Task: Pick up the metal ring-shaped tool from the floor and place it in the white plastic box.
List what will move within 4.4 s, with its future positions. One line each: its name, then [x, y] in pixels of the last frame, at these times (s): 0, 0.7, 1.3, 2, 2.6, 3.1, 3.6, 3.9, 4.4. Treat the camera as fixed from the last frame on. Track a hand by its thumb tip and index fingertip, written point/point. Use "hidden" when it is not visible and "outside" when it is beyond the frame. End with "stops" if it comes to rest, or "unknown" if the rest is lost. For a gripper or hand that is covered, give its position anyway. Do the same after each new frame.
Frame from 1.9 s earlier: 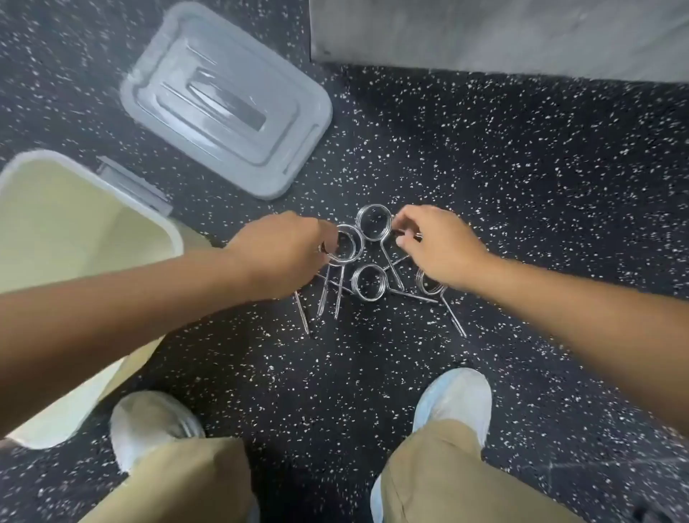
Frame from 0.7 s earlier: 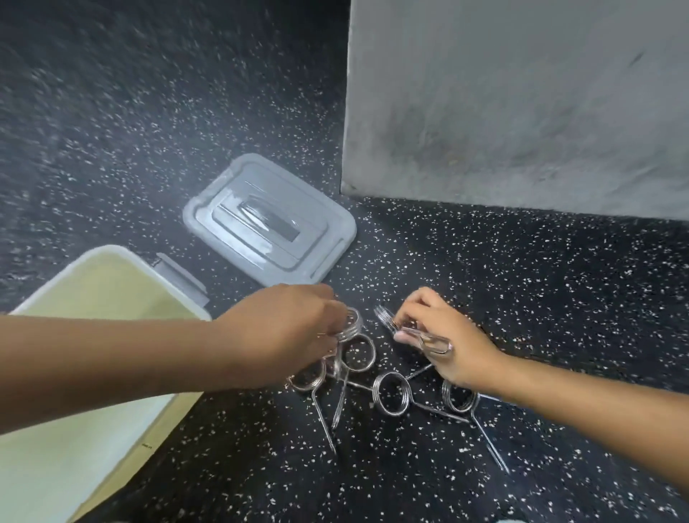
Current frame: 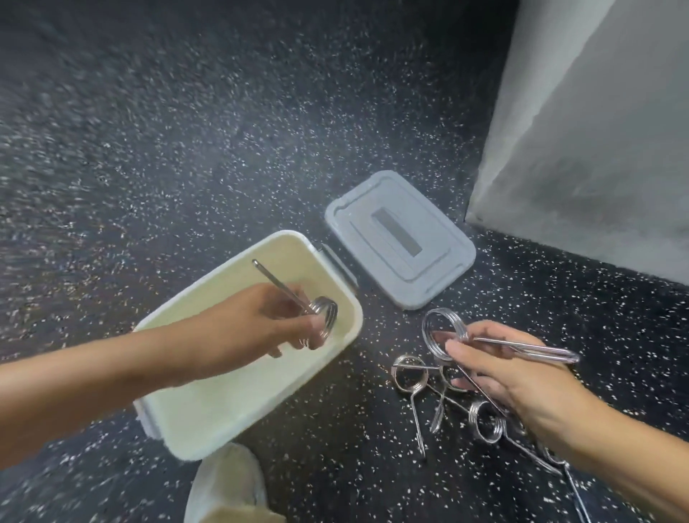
metal spring clip: [312, 313] [237, 337] [229, 345] [249, 353] stops
metal spring clip: [461, 340] [319, 279] [286, 308] [287, 304] [288, 312] stops
left hand: [328, 320]/[320, 338] [250, 314]/[260, 318] [231, 318]/[237, 330] [207, 322]/[222, 322] [223, 303]/[232, 307] [315, 314]/[322, 326] [420, 411]/[421, 407] [411, 418]/[410, 408] [417, 407]/[398, 410]
right hand: [451, 357]/[447, 353] [302, 278]/[297, 286] [268, 303]/[269, 312] [275, 298]/[272, 306] [268, 303]/[279, 309] [428, 298]/[413, 305] [461, 366]/[456, 371] [442, 369]/[446, 373] [453, 370]/[465, 383]

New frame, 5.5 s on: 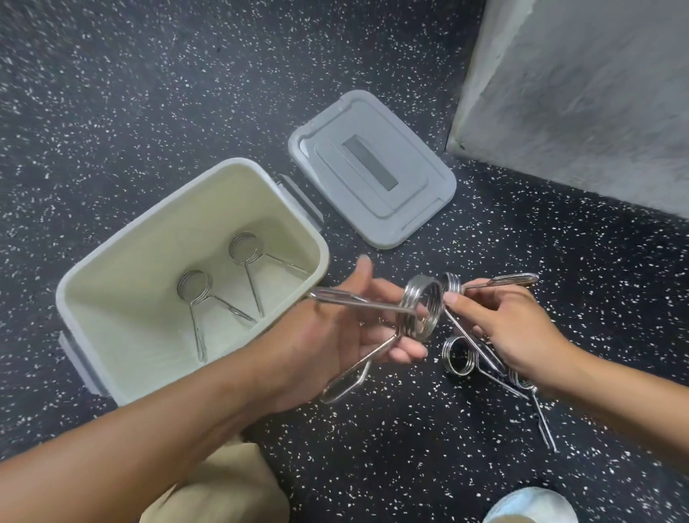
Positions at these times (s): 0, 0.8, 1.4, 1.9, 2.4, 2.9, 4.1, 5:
metal spring clip: [407, 315] [177, 273] [194, 299] [192, 293] [205, 303] stops
metal spring clip: [458, 293] [385, 262] [355, 270] [322, 261] [253, 248] [247, 246] [252, 251] [252, 251]
metal spring clip: [527, 385] [527, 385] [527, 385] [527, 385] [527, 385] [527, 385] [527, 385] [543, 383]
left hand: [381, 270]/[417, 319] [184, 252]/[188, 257] [182, 302]/[181, 284] [198, 293]/[173, 291] [182, 271]/[175, 258] [178, 270]/[175, 259] [279, 260]/[286, 269] [462, 401]/[447, 389]
right hand: [445, 293]/[447, 310] [380, 261]/[376, 272] [340, 274]/[345, 284] [298, 263]/[311, 273] [228, 246]/[240, 259] [234, 239]/[237, 246] [343, 257]/[331, 256] [545, 394]/[532, 382]

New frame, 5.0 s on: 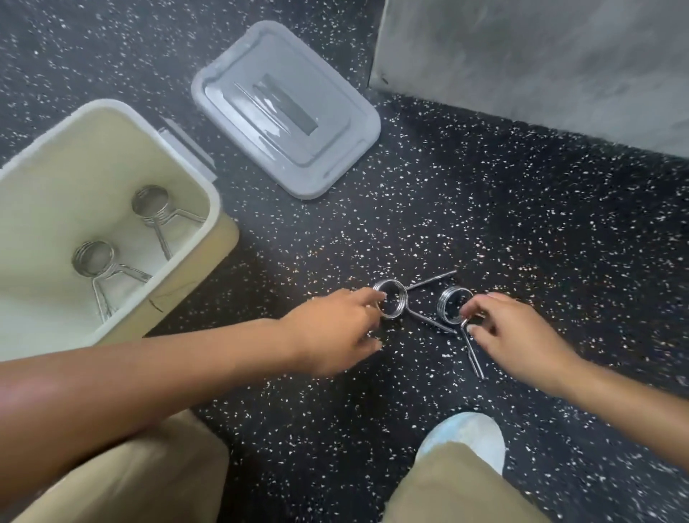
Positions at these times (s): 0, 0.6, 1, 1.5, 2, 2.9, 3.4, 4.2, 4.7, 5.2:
metal spring clip: [398, 300] [408, 298] [395, 280] [308, 241] [78, 178] [24, 270] [11, 271] outside stops
metal spring clip: [461, 315] [456, 311] [459, 306] [426, 293] [362, 261] [235, 271] [123, 227] [121, 199] [113, 184] [121, 185]
left hand: [381, 341]/[373, 332] [365, 313]/[379, 317] [373, 273]/[387, 270] [308, 231]/[316, 216] [101, 152]/[108, 138] [56, 246]/[81, 246] [58, 247]/[80, 228] outside/[6, 218] outside/[11, 219] [0, 212]/[25, 218]
right hand: [468, 326]/[457, 316] [488, 334]/[466, 322] [468, 318]/[462, 312] [416, 306]/[424, 303] [353, 276]/[363, 277] [249, 289]/[247, 281] [138, 247]/[153, 236] [113, 202]/[115, 202] [102, 202]/[104, 202] [112, 164]/[113, 177]

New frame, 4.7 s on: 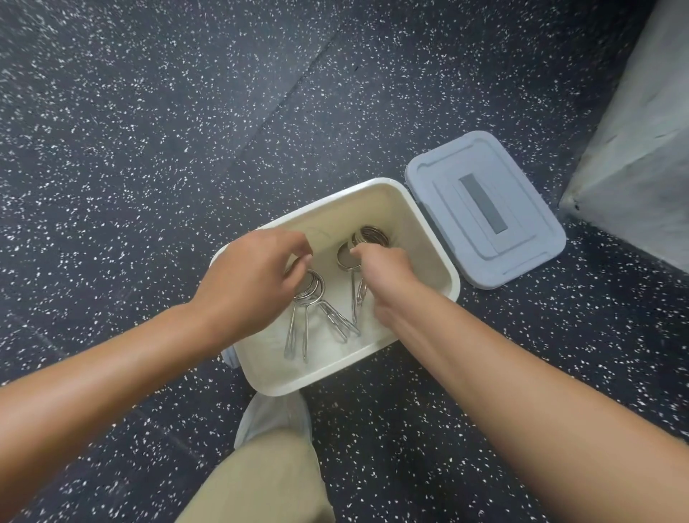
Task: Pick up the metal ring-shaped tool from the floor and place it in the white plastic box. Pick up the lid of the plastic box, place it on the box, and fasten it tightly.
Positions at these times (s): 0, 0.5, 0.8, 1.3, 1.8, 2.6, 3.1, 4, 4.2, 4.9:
gray plastic box lid: [483, 206] [483, 206] [483, 206] [482, 205] [498, 198] [474, 215] [460, 224] [347, 271] [338, 276] [336, 278]
left hand: [307, 251]/[308, 252] [320, 251]/[321, 256] [337, 245]/[337, 250] [339, 263]/[338, 268] [329, 256]/[329, 262] [319, 227]/[308, 240] [303, 231]/[294, 245] [266, 239]/[264, 249] [259, 250]/[257, 251] [240, 298]/[214, 304]
right hand: [356, 252]/[364, 256] [395, 235]/[386, 242] [475, 201]/[470, 204] [487, 203]/[510, 196] [504, 201]/[523, 190] [481, 193]/[487, 202] [458, 208]/[450, 198] [302, 298]/[315, 287] [286, 303]/[300, 294] [401, 206]/[428, 213]

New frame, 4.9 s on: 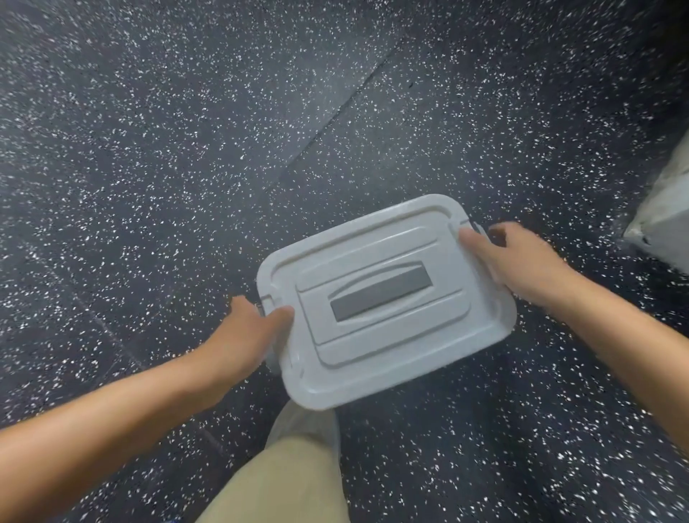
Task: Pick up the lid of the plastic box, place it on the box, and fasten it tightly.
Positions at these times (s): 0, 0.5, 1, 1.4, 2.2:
gray plastic box lid: [381, 294] [389, 294] [477, 308] [621, 317] [662, 330]
white plastic box: [382, 311] [391, 310] [480, 324] [616, 331] [670, 345]
left hand: [287, 306]/[260, 308] [307, 307]/[300, 316] [408, 279]/[390, 287] [551, 265]/[529, 272] [604, 289]/[559, 251]
right hand: [457, 228]/[481, 235] [478, 247]/[484, 253] [585, 301]/[583, 307] outside outside

